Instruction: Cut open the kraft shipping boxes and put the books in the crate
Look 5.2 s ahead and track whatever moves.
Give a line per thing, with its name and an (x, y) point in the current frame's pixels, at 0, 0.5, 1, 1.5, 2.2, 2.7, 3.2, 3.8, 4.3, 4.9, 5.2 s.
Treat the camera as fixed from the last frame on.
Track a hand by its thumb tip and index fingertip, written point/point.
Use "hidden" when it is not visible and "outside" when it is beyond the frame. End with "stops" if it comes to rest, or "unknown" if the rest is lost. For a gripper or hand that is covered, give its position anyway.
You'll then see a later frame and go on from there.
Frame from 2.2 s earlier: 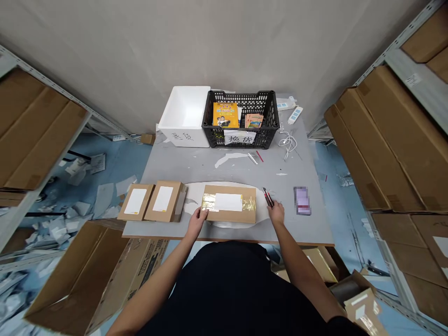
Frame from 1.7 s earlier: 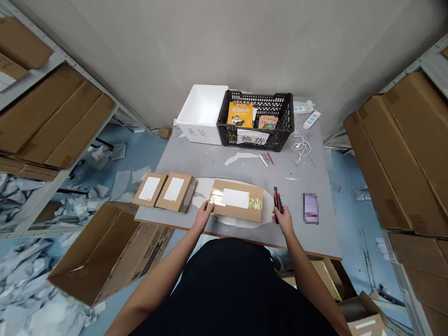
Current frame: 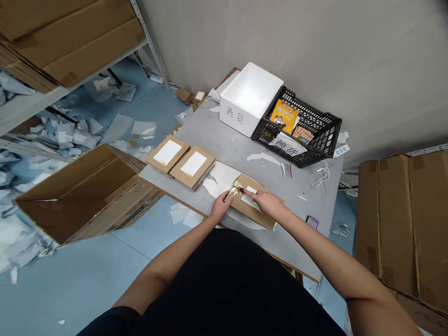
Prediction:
red and black utility knife: (248, 193) (249, 194) (250, 195) (257, 201) (284, 217) (295, 226) (299, 229) (299, 230) (301, 235) (292, 231) (293, 230)
left hand: (232, 196)/(231, 191) (232, 196)/(231, 191) (232, 197)/(230, 192) (232, 197)/(230, 192) (232, 197)/(230, 192) (233, 197)/(230, 193) (233, 197)/(231, 193) (235, 198)/(233, 195) (242, 200)/(240, 182) (255, 201)/(263, 188) (257, 201)/(263, 188)
right hand: (256, 200)/(245, 190) (259, 201)/(246, 191) (261, 204)/(248, 193) (270, 209)/(255, 199) (298, 227)/(280, 214) (311, 236)/(290, 222) (313, 239)/(294, 225) (316, 245)/(297, 229) (301, 246)/(303, 232) (289, 240)/(290, 229) (290, 238)/(290, 226)

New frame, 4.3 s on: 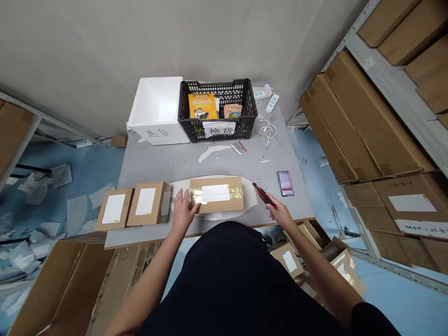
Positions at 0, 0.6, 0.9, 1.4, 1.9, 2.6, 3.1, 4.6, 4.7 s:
red and black utility knife: (264, 196) (256, 199) (255, 198) (254, 197) (254, 197) (255, 205) (255, 210) (230, 166) (236, 169)
left hand: (199, 203)/(188, 189) (216, 195)/(216, 179) (217, 194)/(216, 179) (217, 194)/(215, 180) (217, 193)/(215, 180) (217, 194)/(216, 182) (217, 194)/(216, 181) (205, 202)/(199, 193) (201, 195)/(196, 187)
right hand: (268, 205)/(267, 192) (258, 207)/(258, 196) (257, 205)/(256, 194) (257, 202)/(256, 193) (258, 203)/(255, 193) (258, 211)/(255, 200) (258, 218)/(256, 206) (229, 167)/(228, 169) (236, 172)/(237, 172)

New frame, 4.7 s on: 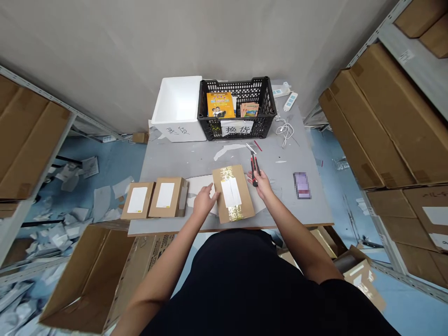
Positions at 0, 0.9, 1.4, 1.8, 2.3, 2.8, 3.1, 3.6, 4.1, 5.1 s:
red and black utility knife: (254, 169) (266, 179) (273, 185) (278, 193) (276, 194) (277, 195) (278, 197) (280, 202) (280, 210) (286, 215)
left hand: (218, 192)/(214, 184) (218, 203)/(207, 191) (230, 200)/(225, 184) (240, 196)/(238, 180) (241, 196)/(238, 181) unknown

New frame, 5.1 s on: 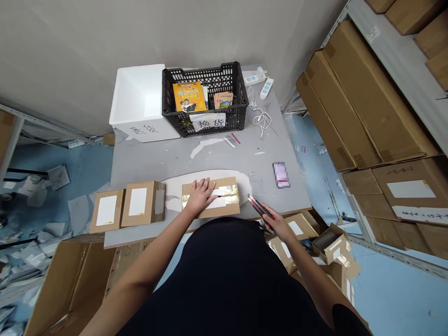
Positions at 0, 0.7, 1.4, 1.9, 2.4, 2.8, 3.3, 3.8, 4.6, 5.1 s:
long taped kraft shipping box: (211, 197) (210, 197) (210, 199) (210, 200) (209, 202) (211, 200) (211, 173) (212, 179) (214, 184) (214, 185)
red and black utility knife: (260, 209) (253, 207) (253, 213) (263, 209) (259, 194) (256, 184) (256, 184) (256, 184) (259, 184) (263, 184)

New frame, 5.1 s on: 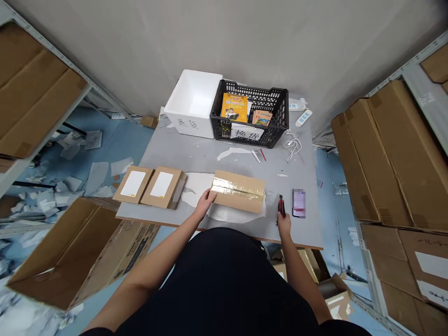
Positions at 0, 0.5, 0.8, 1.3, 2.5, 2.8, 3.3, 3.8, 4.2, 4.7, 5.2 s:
red and black utility knife: (281, 207) (261, 189) (224, 189) (224, 187) (279, 204) (282, 206) (275, 204) (276, 204) (274, 209) (276, 214) (273, 223)
left hand: (215, 193)/(215, 189) (215, 193)/(213, 188) (214, 193)/(213, 188) (214, 192)/(213, 189) (214, 193)/(213, 190) (215, 192)/(205, 181) (235, 191)/(236, 175) (237, 188)/(239, 176) stops
right hand: (278, 212)/(279, 214) (263, 201)/(265, 189) (236, 195)/(227, 187) (238, 192)/(224, 187) (296, 210)/(276, 200) (290, 216)/(285, 204) (276, 213)/(276, 203) (277, 211)/(277, 202) (275, 218)/(275, 207) (278, 222)/(276, 212) (275, 231)/(273, 220)

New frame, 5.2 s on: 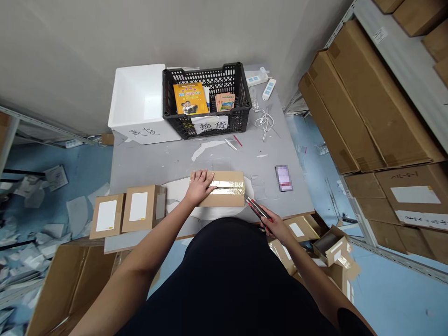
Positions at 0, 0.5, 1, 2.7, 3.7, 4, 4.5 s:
red and black utility knife: (258, 210) (258, 202) (257, 215) (235, 158) (252, 195) stops
left hand: (215, 187)/(215, 175) (215, 188)/(215, 175) (215, 188)/(215, 175) (211, 220)/(194, 200) (203, 193)/(196, 179) (204, 195)/(195, 181) (211, 200)/(206, 184)
right hand: (261, 217)/(260, 206) (261, 209)/(259, 198) (258, 221)/(257, 209) (236, 165)/(235, 163) (254, 202)/(254, 193) stops

